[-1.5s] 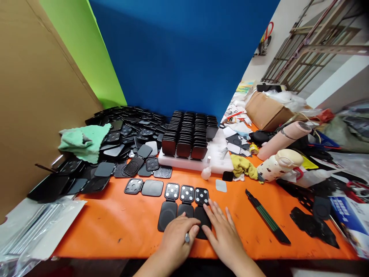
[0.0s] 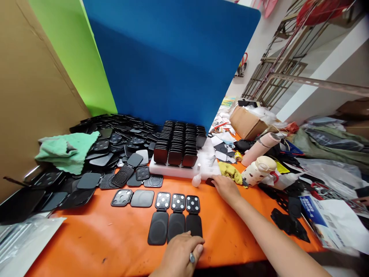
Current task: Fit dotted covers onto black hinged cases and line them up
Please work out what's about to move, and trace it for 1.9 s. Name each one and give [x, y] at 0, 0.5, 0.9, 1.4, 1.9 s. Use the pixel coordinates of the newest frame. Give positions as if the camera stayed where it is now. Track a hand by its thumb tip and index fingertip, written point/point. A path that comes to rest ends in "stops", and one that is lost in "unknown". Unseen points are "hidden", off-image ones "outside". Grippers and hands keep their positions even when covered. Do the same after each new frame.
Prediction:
right hand: [214, 182]/[212, 181] [220, 190]/[216, 183] [219, 188]/[213, 180] [219, 185]/[217, 182] [213, 179]/[211, 183]

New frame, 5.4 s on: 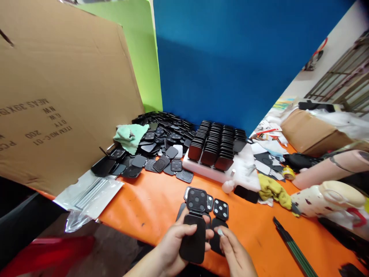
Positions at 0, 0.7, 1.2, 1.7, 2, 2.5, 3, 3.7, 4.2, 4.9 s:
slim metal hand tool: [220, 232] [217, 230] [217, 236] [216, 243] [215, 238] hidden hidden hidden [207, 254] [205, 250]
black hinged case: [195, 223] [210, 234] [210, 229] [211, 231] [209, 243] [213, 242] [202, 240] [209, 260] [196, 231] [199, 236]
left hand: [197, 228]/[201, 216] [201, 259]/[213, 217] [202, 259]/[211, 215] [204, 264]/[211, 221] [205, 276]/[213, 221] outside/[213, 238] [198, 248]/[211, 235] [205, 268]/[222, 265] [199, 231]/[202, 230] [198, 234]/[201, 239]
right hand: [222, 238]/[214, 233] [215, 230]/[211, 234] [214, 232]/[207, 238] [209, 240]/[212, 252] [218, 228]/[213, 243] [213, 241]/[213, 252] [215, 236]/[209, 252] [219, 242]/[217, 262] [206, 236]/[198, 253] [207, 241]/[200, 258]

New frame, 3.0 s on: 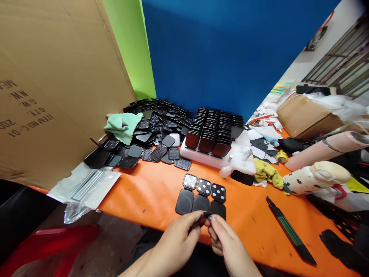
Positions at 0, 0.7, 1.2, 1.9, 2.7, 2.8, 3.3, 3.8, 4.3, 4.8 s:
slim metal hand tool: hidden hidden [206, 232] [203, 229] [224, 235] [228, 236] [247, 216] [254, 214] [242, 210] [244, 214]
black hinged case: [201, 220] [206, 237] [194, 212] [197, 216] [208, 235] [202, 216] [235, 214] stops
left hand: [197, 227]/[208, 216] [204, 244]/[219, 240] [197, 213]/[200, 212] [196, 216]/[200, 220] [204, 241]/[215, 233] [203, 216]/[205, 216] [238, 242]/[241, 214] [240, 244]/[239, 215] [204, 209]/[211, 203] [181, 171]/[185, 163]
right hand: [213, 216]/[207, 230] [217, 221]/[214, 238] [204, 217]/[197, 232] [206, 221]/[199, 236] [219, 220]/[220, 240] [224, 221]/[220, 233] [241, 212]/[246, 223] [253, 213]/[248, 210] [241, 211]/[237, 206] [243, 216]/[239, 212]

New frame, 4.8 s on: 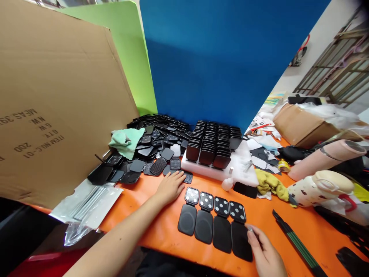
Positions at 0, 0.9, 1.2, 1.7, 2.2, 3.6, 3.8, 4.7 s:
slim metal hand tool: [250, 230] [247, 229] [252, 237] [229, 243] [221, 233] [208, 239] [204, 233] hidden
black hinged case: [183, 176] [175, 181] [173, 188] [198, 225] [166, 208] [203, 225] [203, 222] [204, 239]
left hand: [183, 185]/[187, 176] [172, 187]/[174, 178] [167, 195]/[171, 185] [182, 226]/[197, 225] [169, 205]/[174, 199] [208, 245]/[214, 226] [206, 240]/[203, 211] [198, 261]/[205, 221]
right hand: [249, 233]/[245, 228] [246, 233]/[243, 228] [241, 234]/[242, 231] [215, 238]/[212, 244] [220, 234]/[214, 237] [198, 231]/[205, 247] [201, 233]/[205, 247] [209, 228]/[209, 244]

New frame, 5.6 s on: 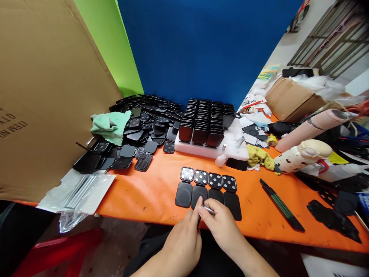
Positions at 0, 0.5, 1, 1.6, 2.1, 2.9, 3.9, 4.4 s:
slim metal hand tool: [209, 210] [210, 214] hidden hidden [204, 209] hidden [214, 194] [192, 192]
black hinged case: [199, 215] [199, 213] [200, 210] [200, 222] [189, 201] [199, 215] [230, 188] [230, 188]
left hand: [197, 229]/[201, 201] [204, 218]/[206, 199] [191, 221]/[207, 203] [192, 237]/[213, 216] [192, 198]/[193, 192] [202, 227]/[211, 221] [198, 190]/[203, 186] [194, 196]/[198, 192]
right hand: [200, 207]/[207, 219] [201, 207]/[204, 219] [207, 203]/[204, 218] [211, 209]/[213, 220] [205, 204]/[198, 216] [206, 201]/[207, 215] [212, 195]/[207, 195] [232, 148]/[228, 148]

